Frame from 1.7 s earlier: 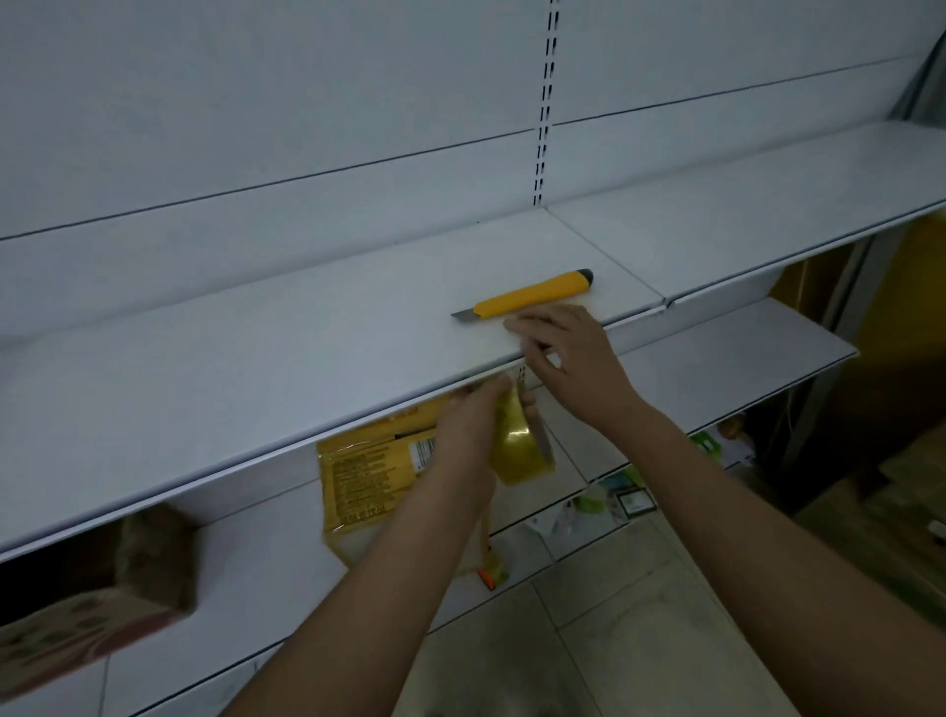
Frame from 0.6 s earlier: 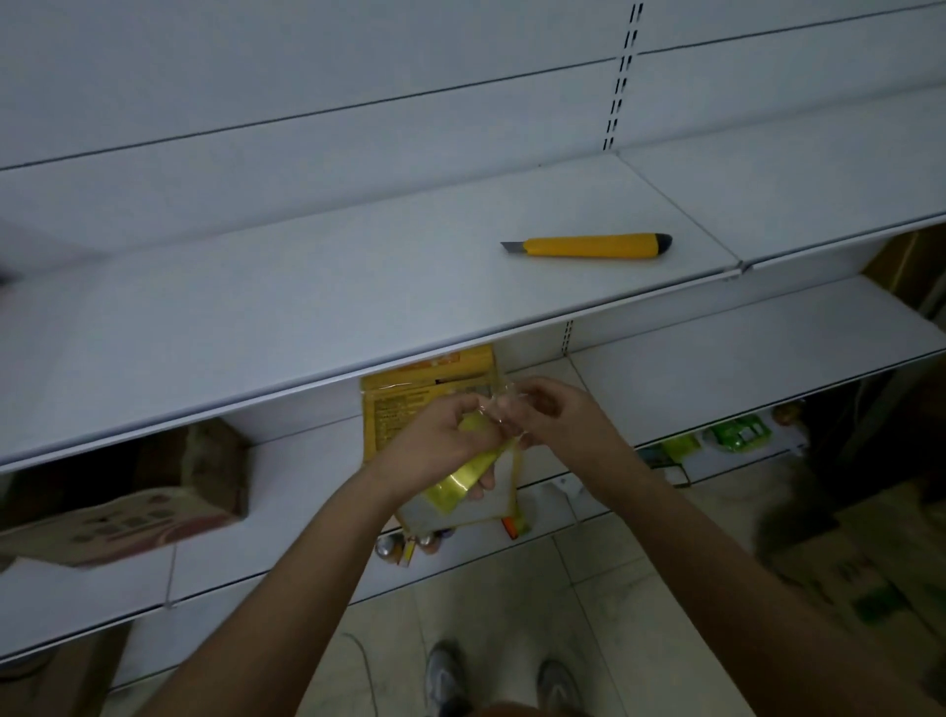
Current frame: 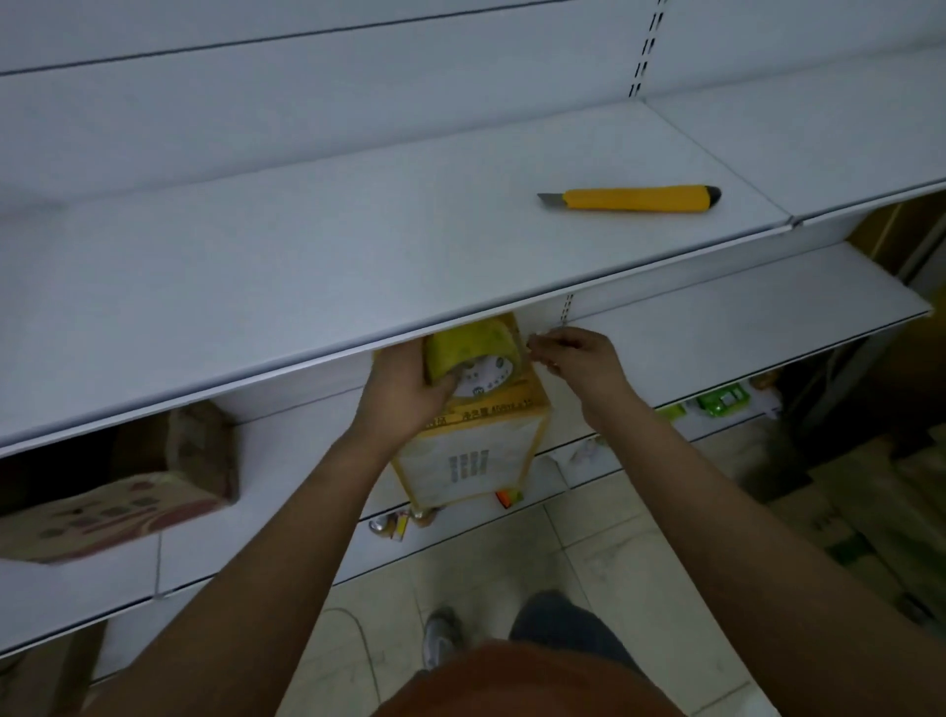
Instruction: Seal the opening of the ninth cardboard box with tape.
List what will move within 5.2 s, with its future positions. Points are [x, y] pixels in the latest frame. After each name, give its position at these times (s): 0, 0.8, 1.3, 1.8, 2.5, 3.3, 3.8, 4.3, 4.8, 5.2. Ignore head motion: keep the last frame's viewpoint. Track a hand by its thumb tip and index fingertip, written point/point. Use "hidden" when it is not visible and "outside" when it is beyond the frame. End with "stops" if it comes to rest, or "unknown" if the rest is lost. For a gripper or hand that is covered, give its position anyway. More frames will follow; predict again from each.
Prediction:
yellow tape roll: [473, 356] [462, 367] [465, 357] [463, 353] [379, 384] [320, 447] [313, 424] [337, 440] [465, 444] [500, 449]
yellow cardboard box: [470, 418] [488, 401] [492, 396] [484, 402] [455, 412] [429, 424] [430, 420] [425, 423] [484, 392] [501, 382]
left hand: [464, 369]/[447, 340] [425, 386]/[410, 361] [434, 362]/[421, 370] [432, 357]/[421, 370] [329, 414]/[359, 357] [290, 462]/[335, 408] [277, 423]/[333, 378] [320, 458]/[332, 392] [476, 455]/[469, 436] [501, 429]/[509, 429]
right hand: [532, 346]/[531, 353] [559, 361]/[562, 365] [533, 362]/[531, 377] [522, 338]/[515, 370] [521, 355]/[521, 385] [497, 362]/[504, 395] [495, 357]/[503, 390] [466, 390]/[480, 344] [514, 427]/[483, 363] [497, 402]/[499, 377]

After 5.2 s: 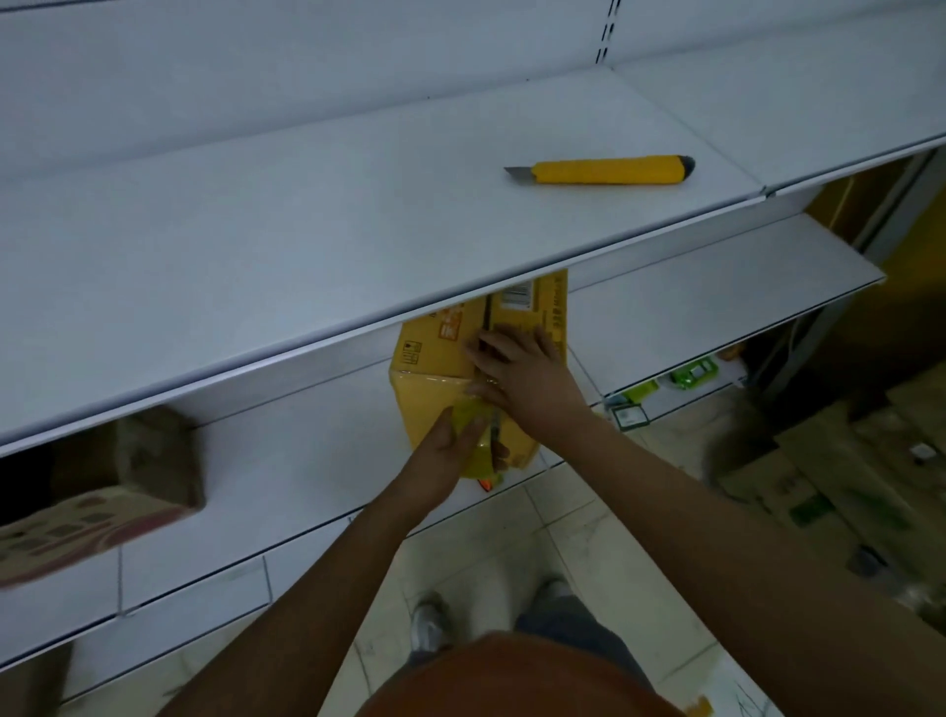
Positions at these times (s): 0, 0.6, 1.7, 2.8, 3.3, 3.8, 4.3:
yellow tape roll: [477, 439] [542, 421] [538, 413] [536, 434] [538, 403] [478, 424] [422, 409]
yellow utility knife: [603, 172] [603, 172] [592, 366] [604, 340] [607, 174] [626, 175] [626, 175]
yellow cardboard box: [476, 370] [527, 343] [547, 346] stops
left hand: [477, 419]/[486, 418] [556, 374]/[539, 376] [542, 373]/[548, 376] [545, 388]/[550, 399] [543, 357]/[557, 359] [485, 374]/[474, 364] [399, 342]/[297, 359]
right hand: [472, 391]/[473, 364] [545, 356]/[522, 326] [610, 366]/[607, 357] [633, 348]/[601, 314] [607, 169]/[591, 137] [448, 341]/[459, 348] [374, 307]/[379, 309]

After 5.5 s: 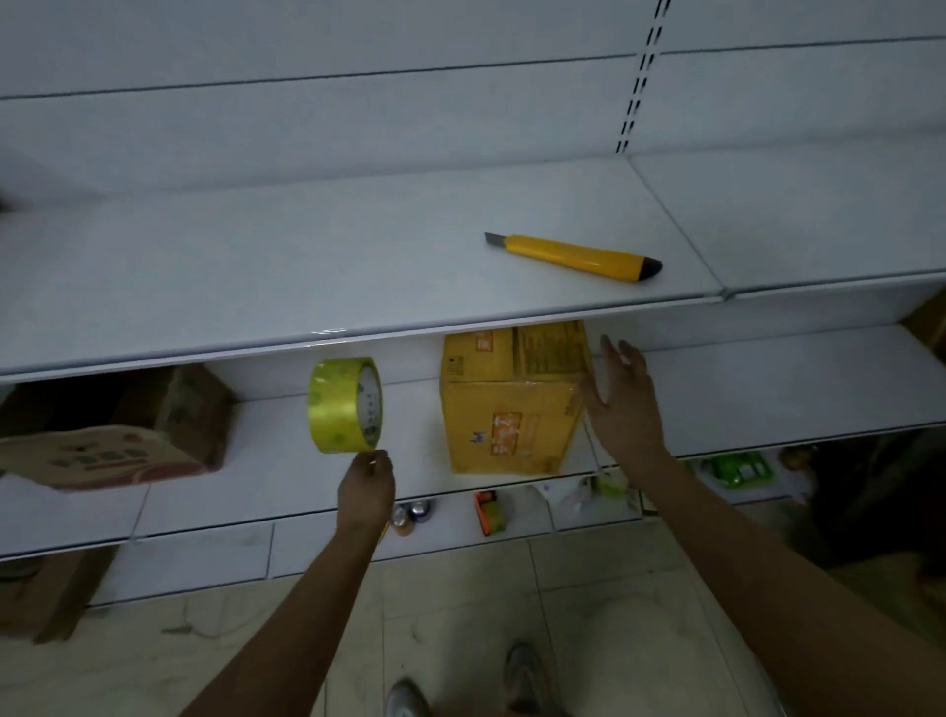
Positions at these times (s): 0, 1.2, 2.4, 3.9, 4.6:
yellow tape roll: [344, 404] [344, 404] [343, 433] [457, 472] [490, 568]
yellow cardboard box: [513, 396] [514, 423] [519, 415] stops
left hand: [386, 457]/[391, 466] [449, 404]/[461, 414] [335, 362]/[352, 367] [441, 418]/[436, 434] [467, 496]/[433, 486]
right hand: [583, 375]/[598, 343] [565, 404]/[591, 358] [387, 306]/[391, 280] [432, 398]/[435, 401] [439, 369]/[447, 374]

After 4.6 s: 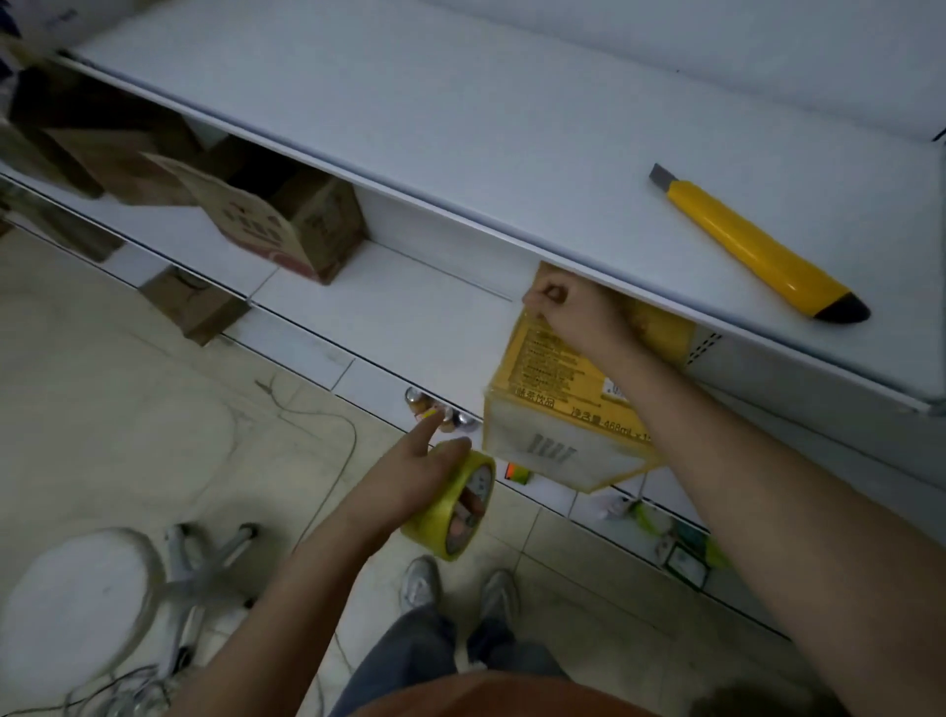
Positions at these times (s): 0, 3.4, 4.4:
yellow tape roll: [452, 504] [480, 485] [493, 467]
left hand: [465, 429]/[447, 401] [486, 411]/[476, 400] [504, 407]/[513, 403]
right hand: [524, 299]/[527, 308] [494, 278]/[510, 295] [494, 357]/[486, 337]

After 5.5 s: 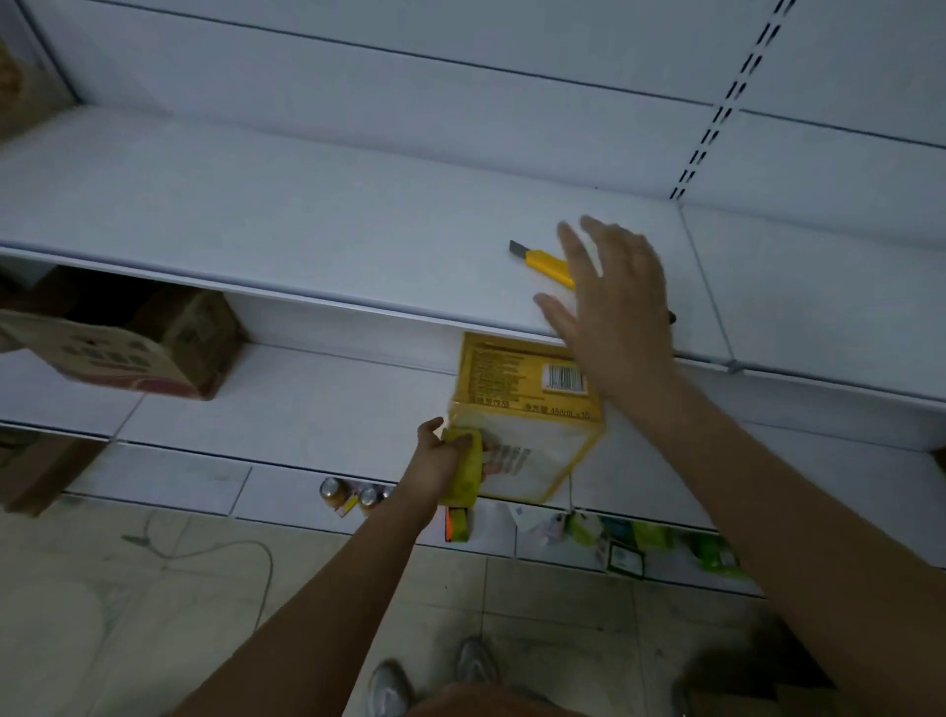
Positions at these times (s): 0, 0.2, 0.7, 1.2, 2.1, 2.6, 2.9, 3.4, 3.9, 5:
yellow tape roll: [463, 466] [468, 472] [459, 480] [479, 482] [471, 495] [468, 462] [484, 453] [451, 416] [424, 420] [464, 485]
yellow utility knife: [569, 275] [549, 279] [492, 419] [500, 399] [544, 410] [626, 364] [600, 387] [530, 409] [608, 261] [637, 275]
yellow cardboard box: [526, 414] [526, 414] [526, 414] [526, 414] [526, 414] [557, 404] [543, 418] [509, 416] [492, 410] [492, 410]
left hand: [479, 435]/[448, 421] [476, 440]/[450, 432] [472, 442]/[458, 436] [480, 433]/[483, 440] [474, 451]/[470, 454] [460, 426]/[462, 427] [465, 409]/[464, 414] [431, 382]/[426, 383] [427, 379]/[424, 383] [512, 463]/[512, 395]
right hand: [551, 286]/[570, 241] [561, 280]/[563, 275] [505, 435]/[513, 423] [515, 415]/[508, 400] [595, 440]/[557, 405] [631, 369]/[636, 363] [603, 399]/[617, 391] [549, 435]/[566, 430] [616, 276]/[619, 228] [497, 441]/[510, 443]

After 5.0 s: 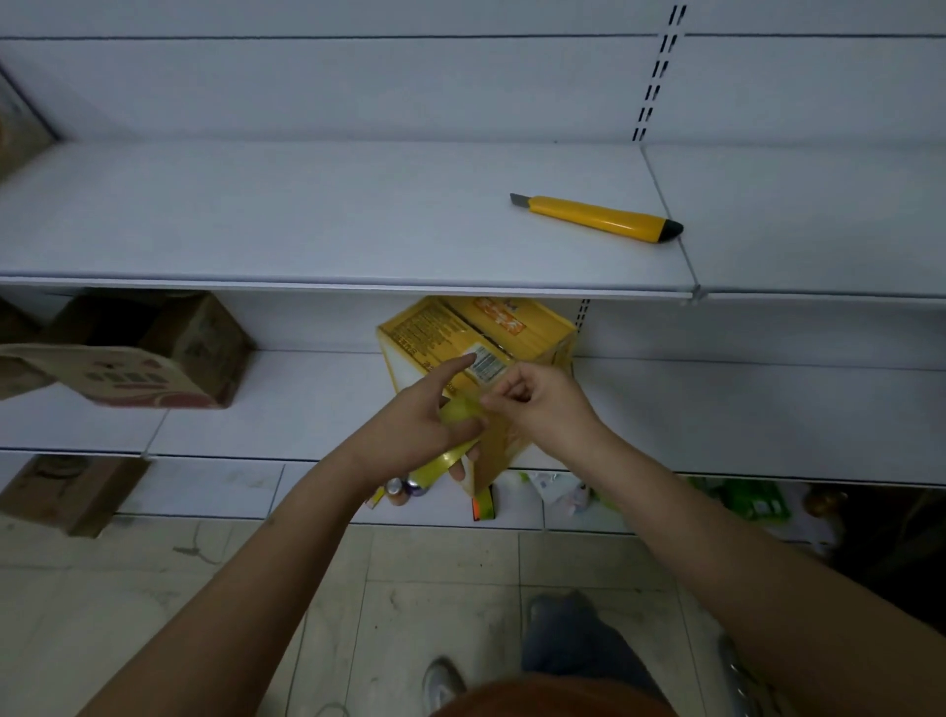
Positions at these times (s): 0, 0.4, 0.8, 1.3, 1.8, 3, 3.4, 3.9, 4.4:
yellow tape roll: [445, 442] [414, 446] [427, 440] [440, 434] [435, 425] [443, 406] [459, 408] stops
yellow utility knife: [599, 219] [599, 219] [599, 219] [599, 219] [599, 219] [599, 219] [599, 219] [574, 211] [495, 359]
left hand: [488, 415]/[483, 352] [453, 452]/[422, 392] unknown
right hand: [476, 399]/[489, 400] [616, 304]/[624, 310] unknown

